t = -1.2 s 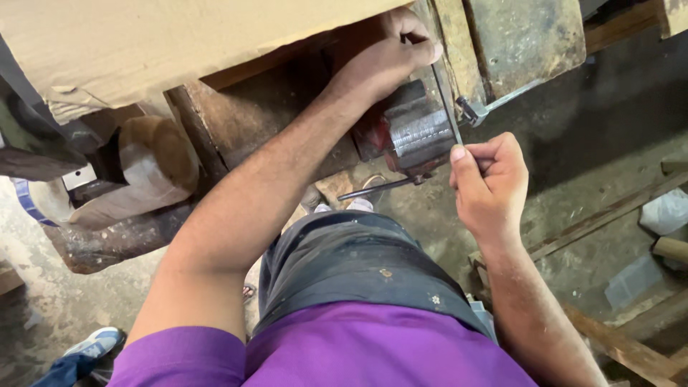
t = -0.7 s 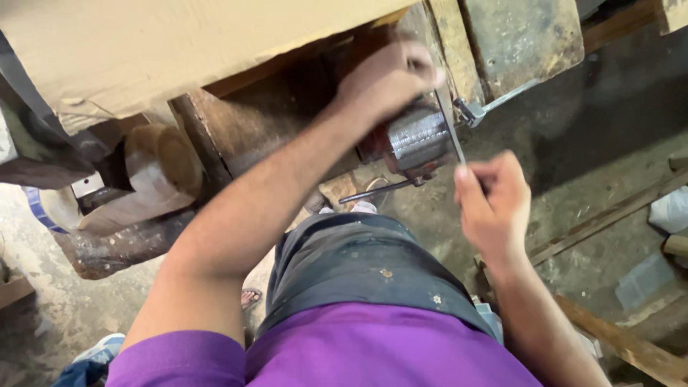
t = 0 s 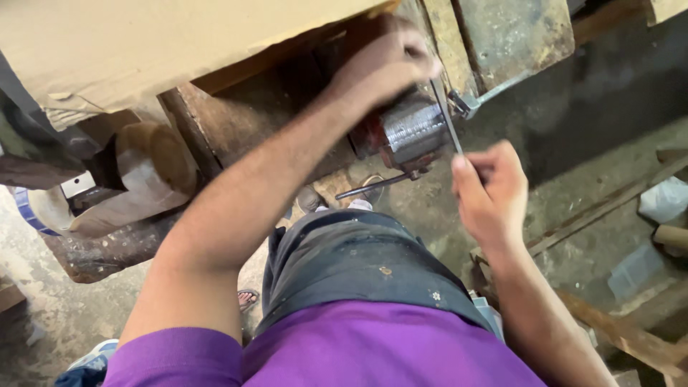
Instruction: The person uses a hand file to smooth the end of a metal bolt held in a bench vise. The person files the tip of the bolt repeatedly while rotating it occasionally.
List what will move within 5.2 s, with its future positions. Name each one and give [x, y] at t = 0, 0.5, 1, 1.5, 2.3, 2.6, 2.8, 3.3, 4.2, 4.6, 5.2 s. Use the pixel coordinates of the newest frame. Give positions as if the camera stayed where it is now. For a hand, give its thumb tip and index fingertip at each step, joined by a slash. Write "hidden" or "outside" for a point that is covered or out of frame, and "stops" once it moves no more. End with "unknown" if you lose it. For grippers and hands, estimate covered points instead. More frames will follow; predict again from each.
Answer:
slim metal hand file: [448, 121] [454, 137] [449, 107] [465, 135] [463, 109] [467, 127] [465, 108] [466, 118] [467, 116] [471, 119] [481, 119]
left hand: [439, 65]/[428, 64] [438, 78]/[428, 78] [441, 52]/[429, 54] [450, 78]/[436, 78] [505, 1]/[504, 64] [508, 5]/[505, 66] [503, 3]/[503, 61] [509, 3]/[505, 63] [507, 7]/[501, 76] outside/[502, 76] outside/[507, 77]
right hand: [459, 158]/[471, 166] [462, 166]/[474, 175] [462, 150]/[474, 157] [474, 170]/[487, 176] [476, 163]/[477, 153] [480, 175]/[481, 164] [479, 160]/[479, 147] [480, 170]/[481, 159] [478, 168]/[480, 155] [483, 168]/[484, 158] [488, 165]/[488, 152]

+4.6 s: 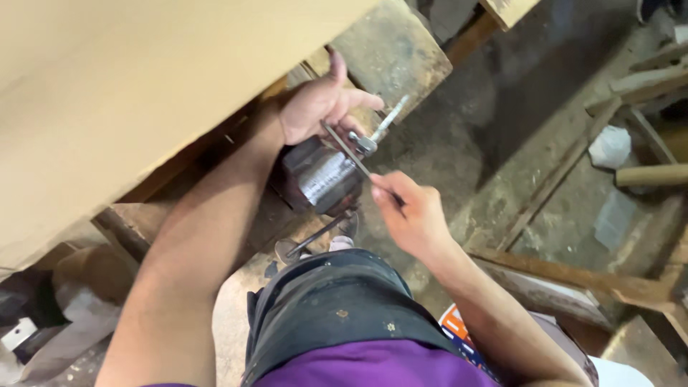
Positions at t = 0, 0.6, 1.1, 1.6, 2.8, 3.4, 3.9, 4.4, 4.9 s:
slim metal hand file: [353, 156] [353, 157] [339, 164] [335, 165] [317, 152] [375, 91] [396, 64] [427, 58] [470, 97]
left hand: [330, 55]/[375, 105] [333, 57]/[379, 105] [329, 54]/[377, 99] [325, 58]/[373, 94] [320, 50]/[370, 90] [339, 77]/[346, 86] [282, 183]/[273, 168] [309, 183]/[286, 170] [391, 125]/[372, 107]
right hand: [380, 195]/[378, 185] [385, 189]/[381, 178] [384, 192]/[380, 182] [384, 194]/[382, 185] [379, 179]/[374, 169] [421, 106]/[423, 93] [398, 51]/[395, 52] [389, 56]/[391, 36] [468, 114]/[467, 117]

